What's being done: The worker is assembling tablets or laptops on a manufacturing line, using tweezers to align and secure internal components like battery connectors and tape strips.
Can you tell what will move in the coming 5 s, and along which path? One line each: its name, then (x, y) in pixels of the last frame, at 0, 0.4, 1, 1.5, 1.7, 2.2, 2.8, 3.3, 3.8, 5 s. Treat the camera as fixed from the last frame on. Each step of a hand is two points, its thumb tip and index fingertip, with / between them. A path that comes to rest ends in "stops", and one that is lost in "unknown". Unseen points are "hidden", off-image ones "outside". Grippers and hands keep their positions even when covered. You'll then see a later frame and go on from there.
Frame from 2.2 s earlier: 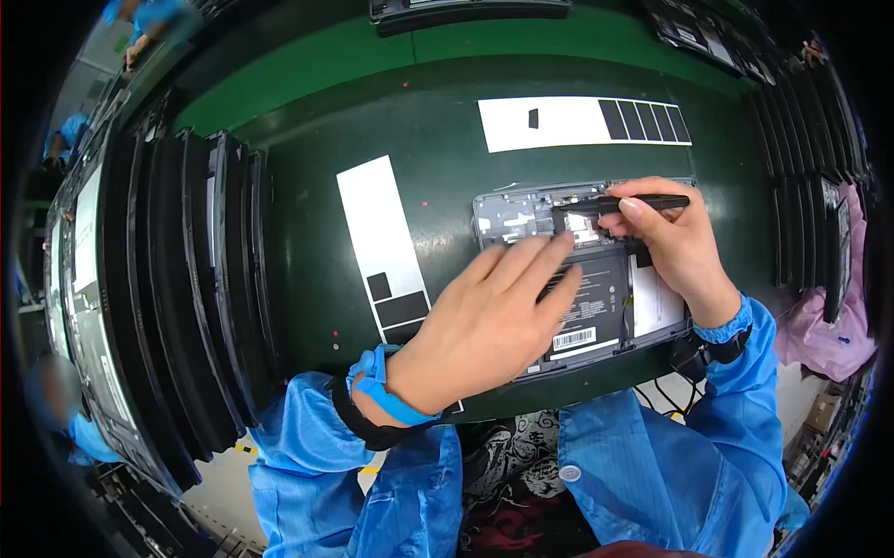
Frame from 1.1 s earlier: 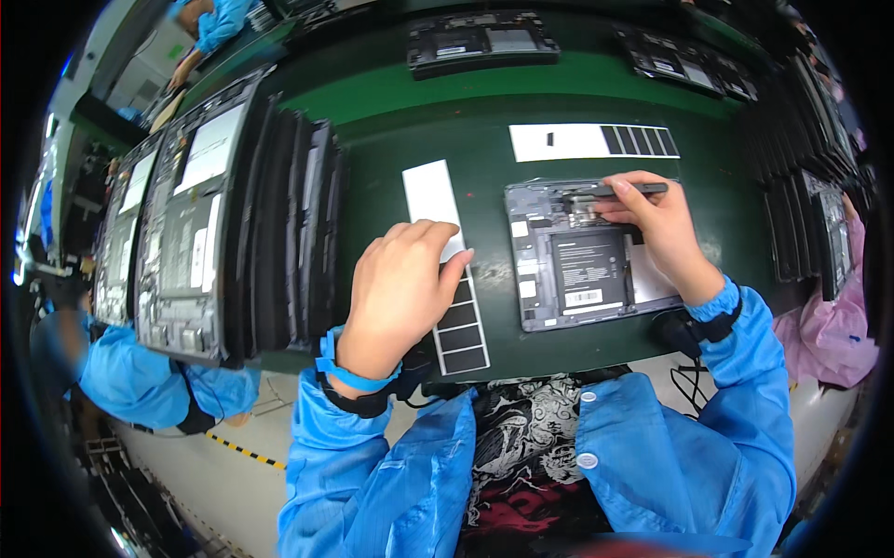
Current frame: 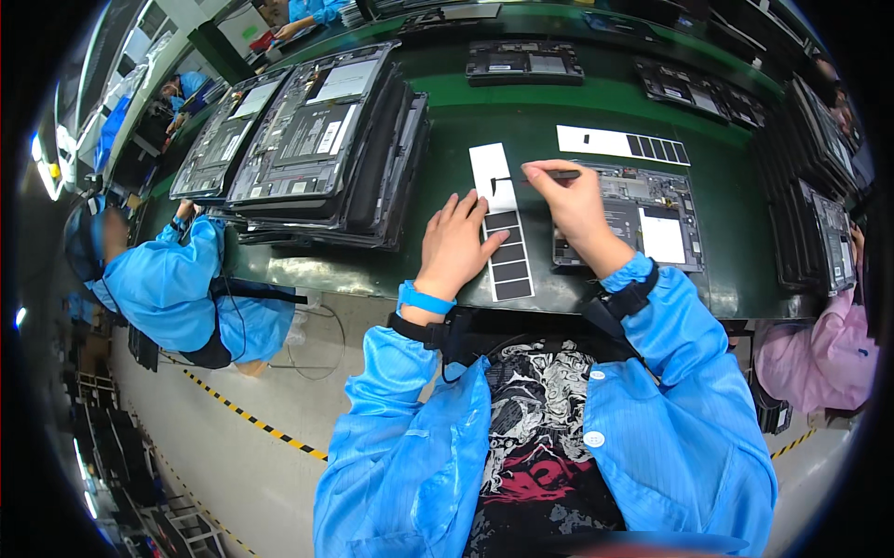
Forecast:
black tweezers: (548, 174) (699, 178) (692, 204) (691, 203) (695, 197) (704, 183) hidden hidden hidden hidden
open laptop chassis: (629, 218) (629, 218) (629, 218) (629, 218) (629, 218) (629, 218) (633, 188) (449, 34) (368, 77) hidden
open laptop chassis: (524, 63) (524, 63) (524, 63) (524, 63) (524, 63) (524, 63) (524, 63) (524, 63) (464, 62) (628, 190)
small black tape strip: (494, 186) (660, 178) (657, 207) (657, 203) (658, 202) hidden hidden hidden hidden hidden
left hand: (500, 234)/(482, 200) (612, 236)/(606, 210) (658, 269)/(669, 239) (656, 272)/(669, 243) (667, 276)/(673, 235) (682, 262)/(678, 210) (572, 259)/(557, 203) (508, 268)/(496, 229) (508, 274)/(499, 235) (500, 266)/(487, 223)
right hand: (531, 169)/(526, 166) (699, 170)/(688, 168) (691, 199)/(682, 201) (692, 198)/(683, 200) unknown

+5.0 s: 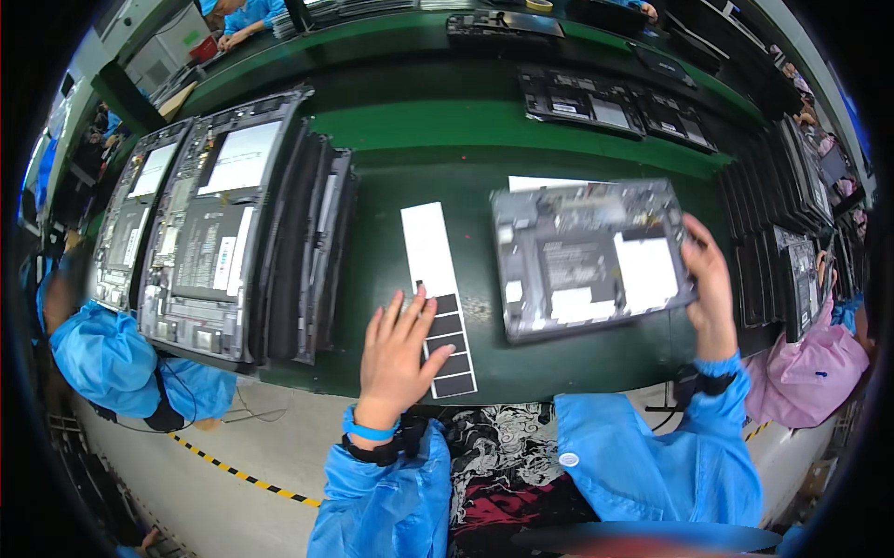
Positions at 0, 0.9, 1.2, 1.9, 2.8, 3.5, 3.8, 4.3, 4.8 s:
black tweezers: hidden (629, 171) (629, 177) (625, 180) (629, 178) (633, 177) (657, 171) (635, 237) (633, 243)
open laptop chassis: (592, 258) (580, 299) stops
small black tape strip: hidden hidden hidden hidden hidden (591, 184) (615, 172) (590, 242) (586, 245)
left hand: (447, 348)/(431, 300) (615, 220)/(583, 195) (617, 236)/(589, 197) unknown
right hand: (682, 242)/(679, 217) (619, 169)/(614, 173) (622, 174)/(616, 176) (619, 176)/(613, 176) (621, 174)/(616, 175) (626, 171)/(618, 169) (657, 168)/(647, 164) (629, 233)/(621, 229) (626, 239)/(617, 233)

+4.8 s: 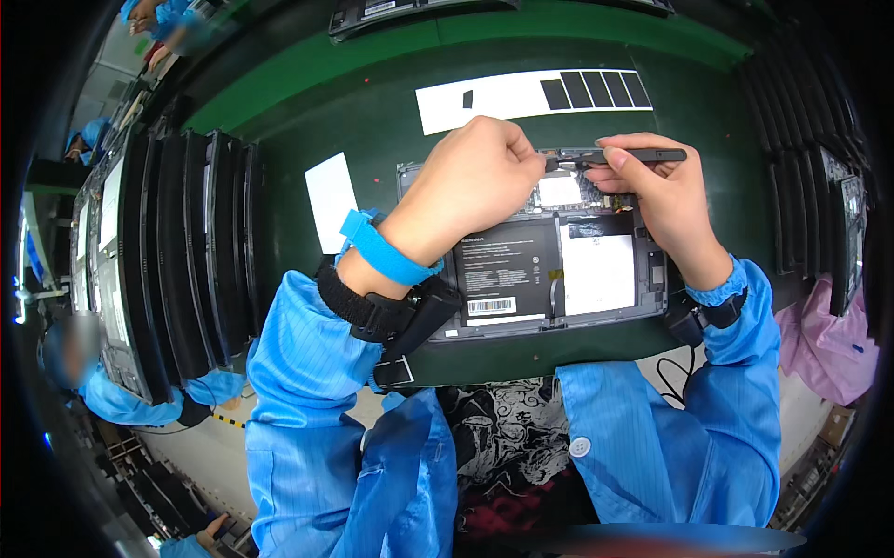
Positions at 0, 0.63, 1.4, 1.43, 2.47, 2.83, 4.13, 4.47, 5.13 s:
black tweezers: (624, 156) (619, 162) (626, 146) (625, 145) (372, 233) (375, 226) (564, 170) (560, 171) (444, 271)
small black tape strip: hidden hidden hidden hidden (349, 264) (350, 259) (497, 181) (488, 179) hidden
left hand: (544, 161)/(521, 170) (544, 164)/(515, 169) (544, 166)/(513, 173) (542, 167)/(514, 173) (383, 301)/(332, 242) (386, 298)/(332, 241) (485, 317)/(503, 265) (509, 306)/(507, 239) (398, 325)/(365, 280)
right hand: (611, 151)/(598, 142) (607, 161)/(595, 153) (622, 140)/(608, 132) (621, 137)/(607, 130) (357, 245)/(367, 230) (360, 237)/(363, 225) (556, 162)/(546, 154) (553, 164)/(542, 155) (422, 276)/(425, 258)

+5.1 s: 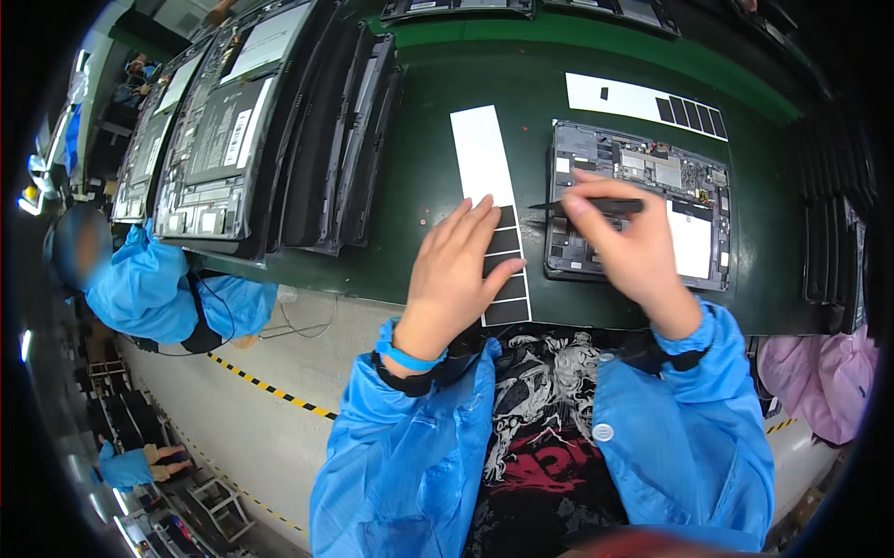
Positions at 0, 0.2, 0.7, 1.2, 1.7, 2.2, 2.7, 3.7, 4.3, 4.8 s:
black tweezers: (590, 206) (558, 201) (556, 198) (553, 202) (717, 189) (739, 175) (729, 185) (744, 207) hidden hidden
open laptop chassis: (638, 206) (638, 206) (638, 206) (638, 206) (638, 206) (638, 206) (638, 206) (638, 206) (695, 68) (684, 20)
small black tape strip: hidden hidden hidden (507, 221) (659, 187) (693, 173) (686, 189) hidden hidden hidden
left hand: (512, 261)/(496, 210) (517, 267)/(499, 211) (520, 266)/(500, 211) (518, 266)/(502, 211) (525, 246)/(518, 199) (687, 272)/(706, 221) (676, 283)/(701, 245) (612, 240)/(613, 161) (552, 247)/(554, 185) (528, 257)/(523, 204)
right hand: (574, 205)/(571, 195) (546, 198)/(546, 194) (544, 197)/(545, 191) (541, 205)/(541, 194) (720, 182)/(704, 168) (740, 167)/(725, 163) (728, 180)/(717, 174) (756, 220)/(747, 210) (778, 114)/(775, 102) outside

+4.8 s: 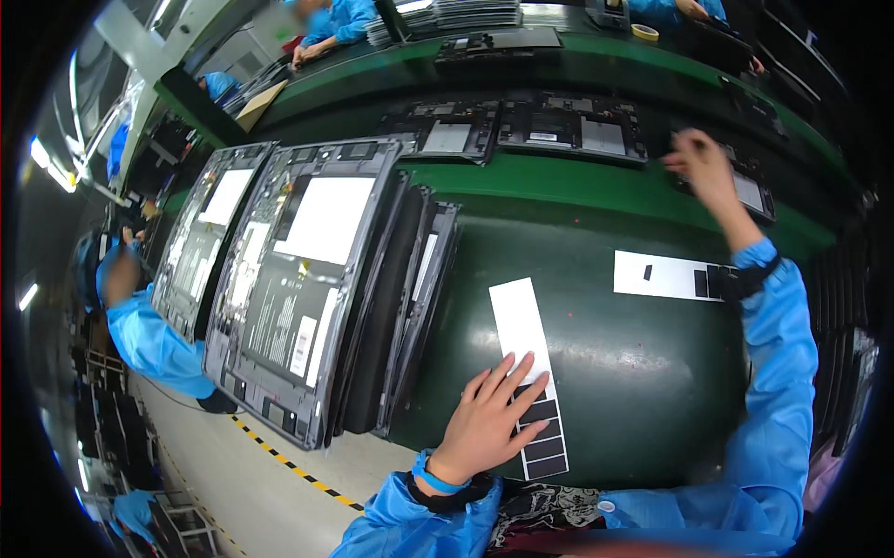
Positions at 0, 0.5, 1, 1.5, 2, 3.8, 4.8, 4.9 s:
open laptop chassis: (726, 181) (689, 159) stops
open laptop chassis: (439, 131) (423, 140) (406, 151) (394, 149) (520, 91) (663, 405) stops
open laptop chassis: (573, 127) (573, 127) (573, 127) (573, 127) hidden (556, 98) (351, 327) (283, 312)
right hand: (680, 136)/(672, 139) (449, 115)/(466, 96) (433, 150)/(459, 125) (431, 124)/(440, 105) (586, 38)/(592, 27) (734, 333)/(734, 321) (675, 204)/(639, 155) (563, 146)/(527, 110)

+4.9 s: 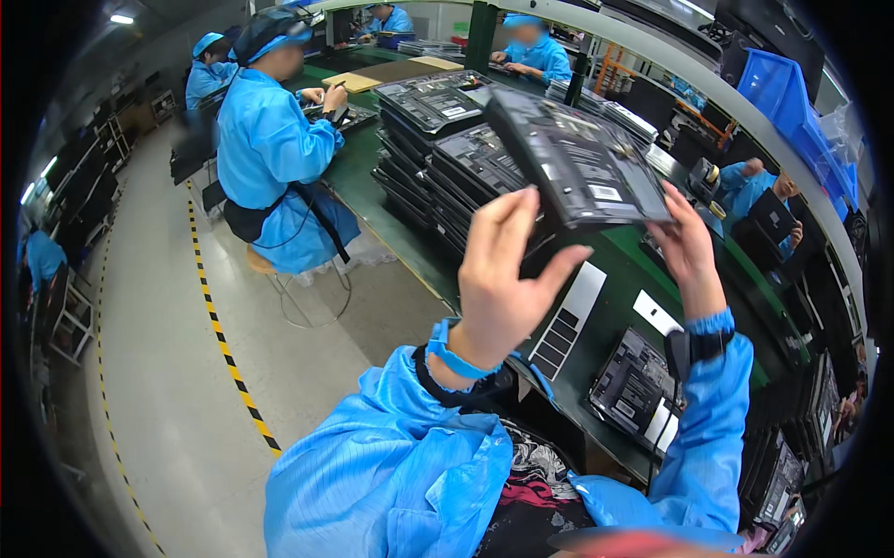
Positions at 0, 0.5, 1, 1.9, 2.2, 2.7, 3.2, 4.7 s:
black tweezers: hidden hidden (716, 202) (702, 343) (700, 342) (714, 341) (698, 384) (692, 384)
open laptop chassis: (580, 158) (519, 148) (520, 138) (520, 138) (520, 138) (520, 138) (520, 138) hidden
small black tape strip: hidden hidden hidden hidden (681, 338) (692, 333) (673, 374) (667, 374)
left hand: (575, 250)/(535, 190) (523, 216)/(501, 192) (554, 278)/(554, 276) (674, 361)/(670, 340) (676, 365)/(671, 342) (677, 361)/(671, 343) (672, 366)/(656, 359) (660, 370)/(647, 363)
right hand: (671, 197)/(661, 182) (595, 132)/(585, 126) (715, 195)/(698, 193) (699, 338)/(694, 341) (697, 335)/(692, 338) (710, 333)/(706, 334) (699, 379)/(693, 377) (690, 379)/(686, 379)

